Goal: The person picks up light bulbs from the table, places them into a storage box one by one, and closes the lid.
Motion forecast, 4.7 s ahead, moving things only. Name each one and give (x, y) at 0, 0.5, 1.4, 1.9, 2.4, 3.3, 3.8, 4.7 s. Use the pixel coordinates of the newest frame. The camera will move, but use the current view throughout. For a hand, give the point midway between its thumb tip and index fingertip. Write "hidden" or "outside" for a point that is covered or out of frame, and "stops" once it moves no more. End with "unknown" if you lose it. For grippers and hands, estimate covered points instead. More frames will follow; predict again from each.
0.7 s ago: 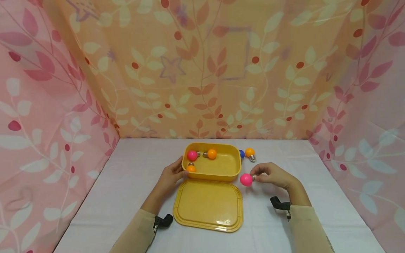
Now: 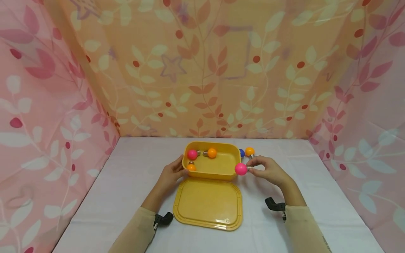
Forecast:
pink light bulb: (241, 169) (233, 164) (220, 155) (212, 153) (208, 155) (202, 164) (213, 161) (213, 161)
right hand: (248, 170) (240, 165) (227, 154) (217, 152) (212, 152) (204, 159) (206, 157) (212, 162)

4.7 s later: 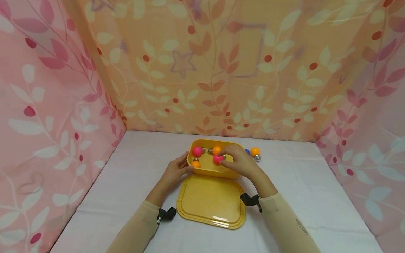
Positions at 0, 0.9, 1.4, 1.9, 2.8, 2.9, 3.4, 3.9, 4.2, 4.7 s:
orange light bulb: (255, 152) (255, 152) (255, 152) (255, 152) (256, 153) (256, 153) (257, 151) (257, 144) (256, 141) (244, 142)
right hand: (218, 161) (232, 158) (257, 146) (259, 154) (259, 158) (259, 158) (261, 155) (262, 148) (261, 145) (251, 146)

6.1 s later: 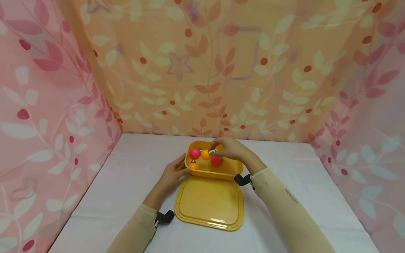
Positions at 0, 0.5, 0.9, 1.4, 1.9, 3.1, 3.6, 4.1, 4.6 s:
orange light bulb: (206, 155) (204, 159) stops
right hand: (211, 153) (206, 155) (205, 158) (203, 155) (211, 151) (235, 153) (242, 150) (248, 148) (250, 150)

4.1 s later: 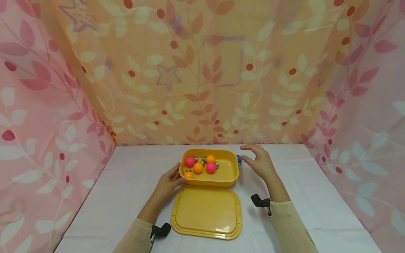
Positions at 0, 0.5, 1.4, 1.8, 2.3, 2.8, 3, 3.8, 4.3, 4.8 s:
blue light bulb: (239, 159) (239, 159) (239, 158) (239, 159) (239, 159) (240, 157) (241, 156) (244, 148) (238, 148) (231, 150)
right hand: (240, 153) (243, 154) (240, 159) (238, 160) (239, 160) (240, 160) (241, 159) (245, 150) (239, 150) (232, 154)

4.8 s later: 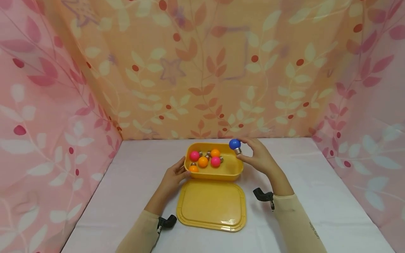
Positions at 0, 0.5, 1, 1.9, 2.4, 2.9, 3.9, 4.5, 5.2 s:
blue light bulb: (235, 145) (220, 152) (213, 160) (211, 170) (218, 171) stops
right hand: (236, 149) (222, 155) (216, 161) (213, 171) (213, 169) (212, 163) (223, 171) (234, 182) (236, 190)

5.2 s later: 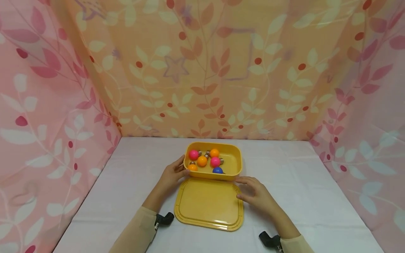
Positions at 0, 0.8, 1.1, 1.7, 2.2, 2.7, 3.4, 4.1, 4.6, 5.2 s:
yellow plastic box lid: (209, 204) (209, 204) (209, 204) (209, 204) (210, 204) (209, 204) (211, 202) (210, 192) (210, 188) (210, 187)
right hand: (235, 190) (237, 194) (237, 195) (239, 201) (239, 203) unknown

